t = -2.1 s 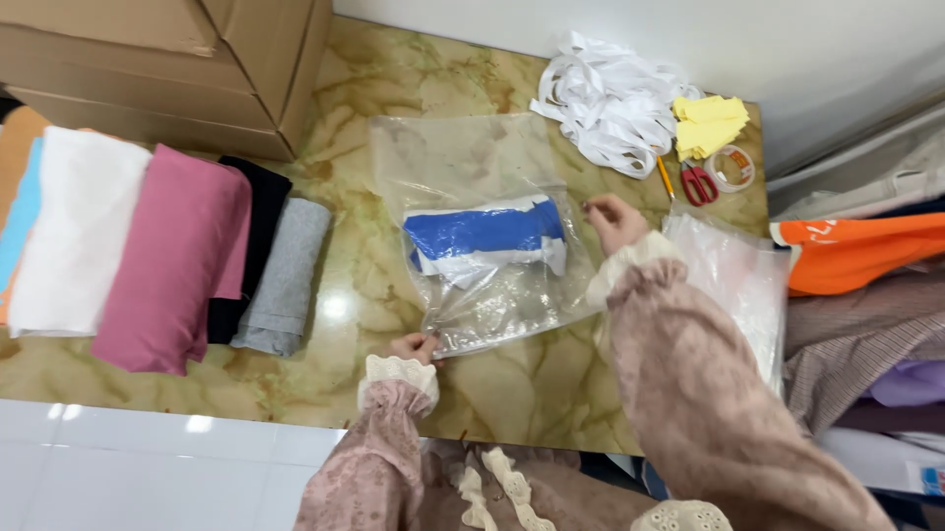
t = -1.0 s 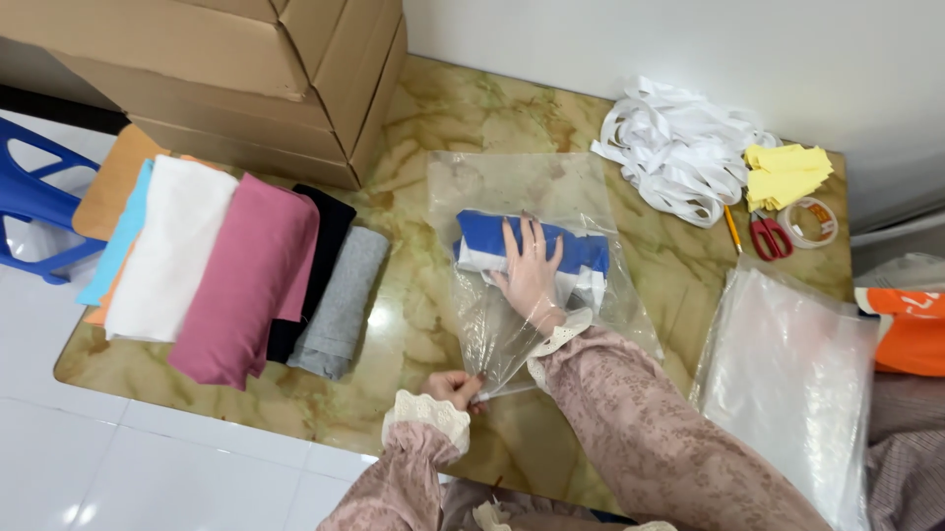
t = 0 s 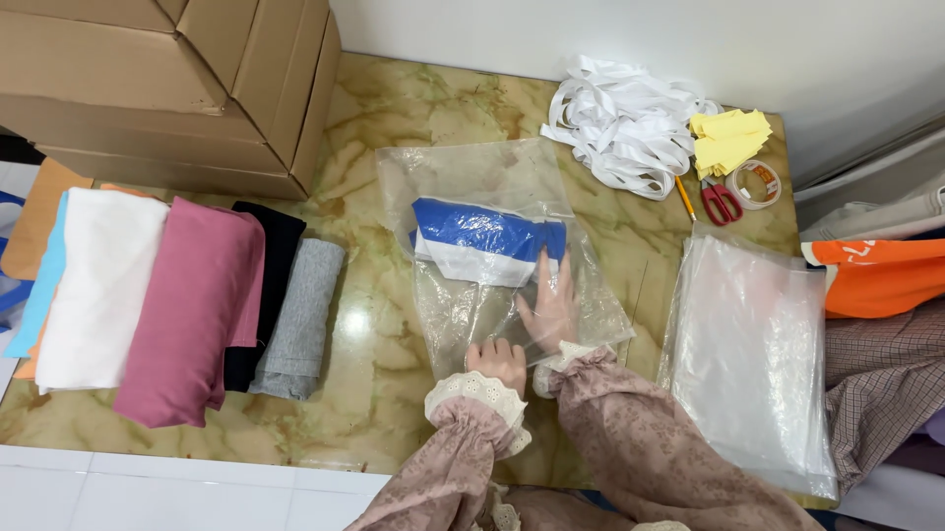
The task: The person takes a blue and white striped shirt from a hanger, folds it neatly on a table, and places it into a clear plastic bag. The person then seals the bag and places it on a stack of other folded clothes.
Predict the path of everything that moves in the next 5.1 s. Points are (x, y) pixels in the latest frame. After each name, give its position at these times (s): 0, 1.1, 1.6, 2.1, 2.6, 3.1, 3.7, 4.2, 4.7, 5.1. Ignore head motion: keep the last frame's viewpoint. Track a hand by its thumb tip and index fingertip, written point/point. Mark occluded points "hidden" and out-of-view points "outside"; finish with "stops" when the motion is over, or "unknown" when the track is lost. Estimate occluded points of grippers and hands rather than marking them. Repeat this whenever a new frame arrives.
blue and white folded shirt: (489, 242) (465, 230) (460, 237) (460, 237) (461, 235) (456, 210) (438, 161) (440, 172) stops
clear plastic zip bag: (495, 251) (483, 250) (481, 258) (482, 263) (481, 257) (471, 245) (456, 243) (465, 248) (486, 256) (499, 262)
left hand: (514, 350)/(514, 363) (501, 389)/(473, 361) (461, 390)/(431, 385) (488, 404)/(455, 394) (463, 376)/(445, 391) (456, 389)/(445, 396) (447, 395)/(439, 398) (450, 398)/(445, 398) (466, 394)/(472, 415) (479, 406)/(485, 427)
right hand: (515, 294)/(541, 245) (513, 253)/(536, 215) (562, 251)/(583, 227) (480, 285)/(481, 260) (459, 278)/(488, 232) (431, 245)/(486, 204) (403, 182)/(462, 148) (472, 234)/(498, 196) (603, 318)/(597, 296) (636, 289)/(632, 298)

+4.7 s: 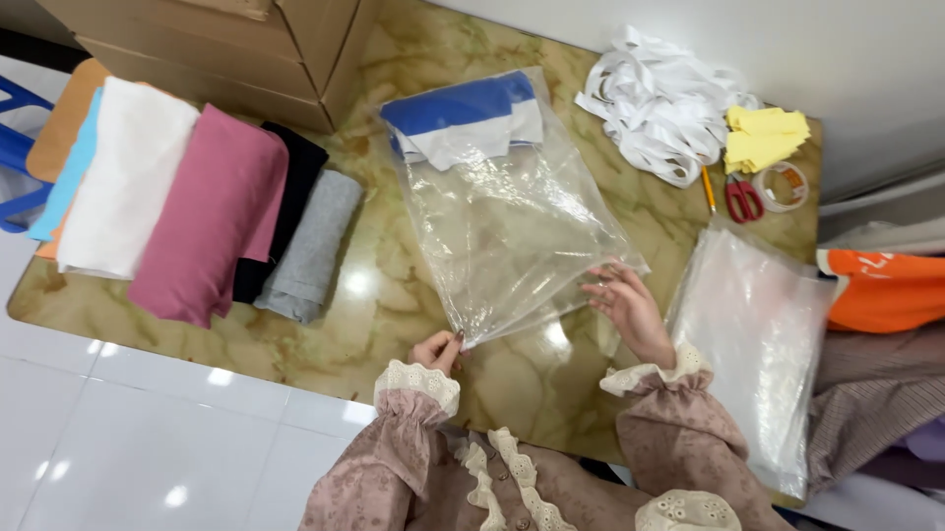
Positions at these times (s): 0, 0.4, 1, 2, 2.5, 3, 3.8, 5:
clear plastic zip bag: (502, 204) (514, 214) (518, 220) (526, 218) (521, 216) (523, 214) (518, 218) (510, 212)
left hand: (462, 335)/(465, 356) (473, 349)/(476, 370) (474, 363)/(478, 380) (486, 355)/(486, 369) (467, 352)/(466, 367) (464, 348)/(462, 364) (429, 346)/(424, 351) (503, 227)/(493, 185)
right hand: (607, 284)/(605, 262) (644, 264)/(639, 272) (647, 294)/(630, 303) (491, 358)/(499, 372) (588, 315)/(593, 327) (639, 292)/(645, 304) (657, 286)/(670, 285) (519, 208)/(534, 176)

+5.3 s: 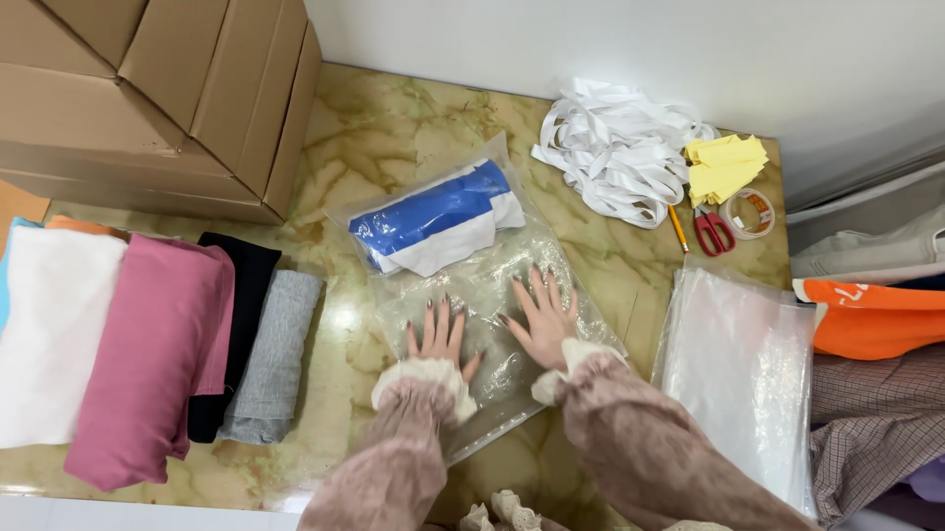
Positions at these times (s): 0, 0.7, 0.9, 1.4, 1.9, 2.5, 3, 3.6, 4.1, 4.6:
blue and white folded shirt: (437, 218) (437, 218) (437, 218) (437, 218) (437, 218) (469, 336) stops
clear plastic zip bag: (477, 295) (477, 295) (470, 301) (477, 321) (484, 310) (497, 351) (484, 341) (480, 344) (476, 344) (471, 344)
left hand: (484, 353)/(462, 314) (396, 382)/(402, 360) (396, 382)/(401, 360) (416, 392)/(414, 363) (407, 381)/(416, 363) (389, 405)/(399, 422) (390, 353)/(399, 383) (382, 366)/(394, 404) (439, 369)/(407, 328) (473, 352)/(452, 308)
right hand: (506, 317)/(513, 281) (591, 340)/(610, 326) (584, 343)/(594, 344) (616, 330)/(610, 341) (584, 322)/(603, 265) (625, 363)/(615, 358) (596, 325)/(594, 320) (593, 333)/(587, 341) (525, 328)/(537, 285) (484, 331)/(495, 287)

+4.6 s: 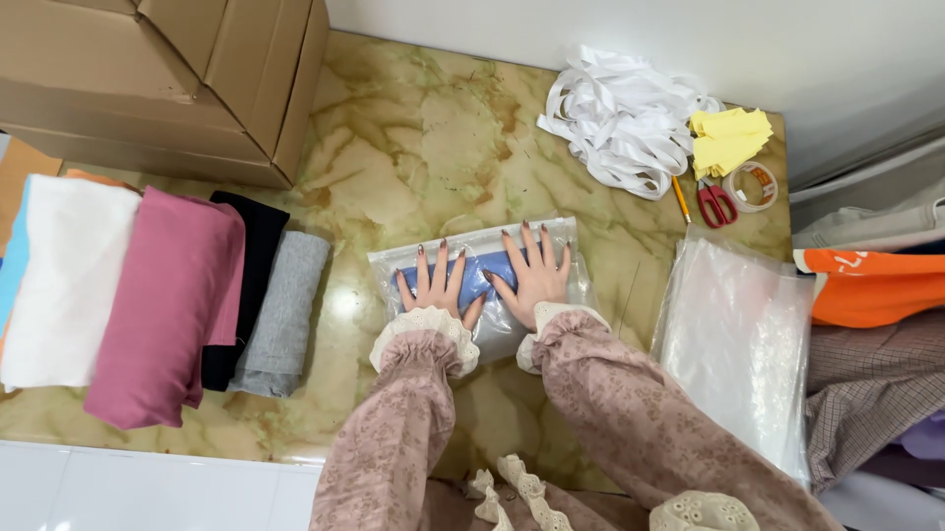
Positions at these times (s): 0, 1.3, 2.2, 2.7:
blue and white folded shirt: (478, 288) (478, 288) (476, 286) (461, 184)
clear plastic zip bag: (480, 292) (478, 280) (475, 285) (462, 183)
left hand: (482, 296)/(462, 253) (479, 294)/(464, 252) (411, 287)/(394, 300) (395, 173)/(373, 169)
right hand: (492, 278)/(504, 235) (489, 275)/(502, 236) (547, 258)/(553, 262) (535, 183)/(540, 188)

